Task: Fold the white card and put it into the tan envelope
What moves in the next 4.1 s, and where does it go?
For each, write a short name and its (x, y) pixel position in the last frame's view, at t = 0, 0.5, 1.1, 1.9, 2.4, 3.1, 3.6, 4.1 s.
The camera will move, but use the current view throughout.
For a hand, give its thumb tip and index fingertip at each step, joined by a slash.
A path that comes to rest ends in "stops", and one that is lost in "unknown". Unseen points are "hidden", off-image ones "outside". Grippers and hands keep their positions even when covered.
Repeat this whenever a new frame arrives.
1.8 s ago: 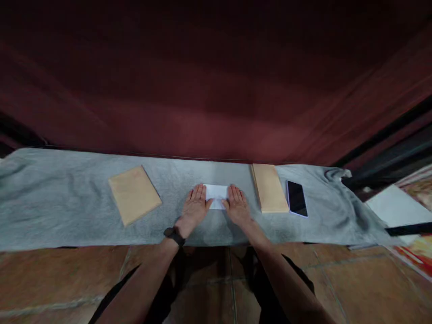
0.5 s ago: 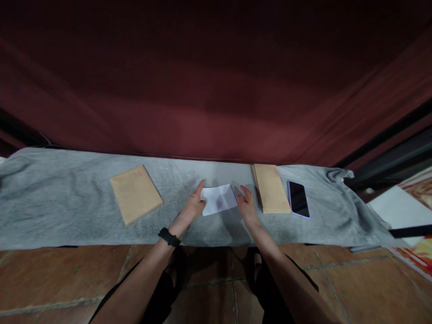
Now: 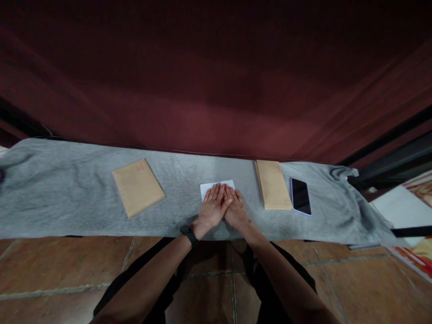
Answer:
white folded card: (217, 191) (220, 194) (217, 195) (219, 194) (235, 188) (239, 190) (247, 188) (247, 188)
tan envelope: (138, 187) (138, 187) (138, 187) (138, 187) (138, 187) (140, 188) (203, 193) (212, 194)
left hand: (230, 201)/(225, 188) (214, 199)/(207, 184) (209, 194)/(208, 185) (211, 189)/(211, 193) (152, 213)/(155, 209) (164, 202)/(164, 198) (230, 194)/(229, 196) (227, 211)/(225, 175)
right hand: (223, 204)/(221, 190) (230, 197)/(233, 184) (217, 209)/(222, 193) (228, 204)/(223, 192) (245, 191)/(255, 173) (246, 194)/(242, 187) (229, 203)/(228, 191) (236, 199)/(232, 203)

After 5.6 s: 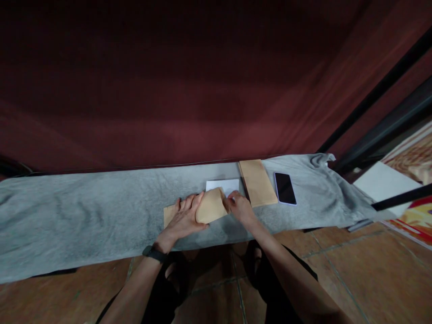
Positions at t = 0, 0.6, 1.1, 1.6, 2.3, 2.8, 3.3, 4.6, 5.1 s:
white folded card: (223, 188) (231, 185) (234, 183) (229, 194) (224, 197) hidden hidden hidden hidden
tan envelope: (196, 209) (190, 207) (188, 207) (189, 206) (195, 209) (198, 209) (197, 208) (197, 195) (198, 193)
left hand: (206, 227)/(203, 193) (202, 223)/(194, 190) (200, 222)/(192, 190) (201, 222)/(195, 190) (208, 225)/(206, 191) (209, 224)/(207, 191) (209, 224)/(208, 192) (200, 201)/(197, 188) (207, 200)/(209, 192)
right hand: (229, 201)/(226, 202) (241, 190)/(244, 176) (245, 189)/(245, 179) (237, 198)/(238, 201) (221, 206)/(215, 205) (224, 205)/(221, 206) (224, 204)/(222, 197) (218, 222)/(210, 213) (215, 217)/(211, 213)

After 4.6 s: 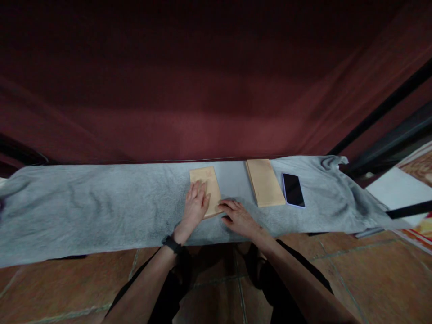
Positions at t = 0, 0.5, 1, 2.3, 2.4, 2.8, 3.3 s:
tan envelope: (205, 191) (206, 190) (206, 190) (215, 178) (226, 180) (225, 185) (235, 170)
left hand: (207, 197)/(205, 184) (214, 197)/(216, 189) (203, 212)/(205, 199) (209, 192)/(212, 185) (215, 190)/(218, 181) (233, 193)/(235, 185) (213, 168)/(215, 168)
right hand: (225, 220)/(217, 210) (221, 215)/(218, 210) (208, 219)/(206, 207) (219, 201)/(215, 196) (224, 196)/(218, 195) (223, 208)/(219, 209) (234, 195)/(230, 204)

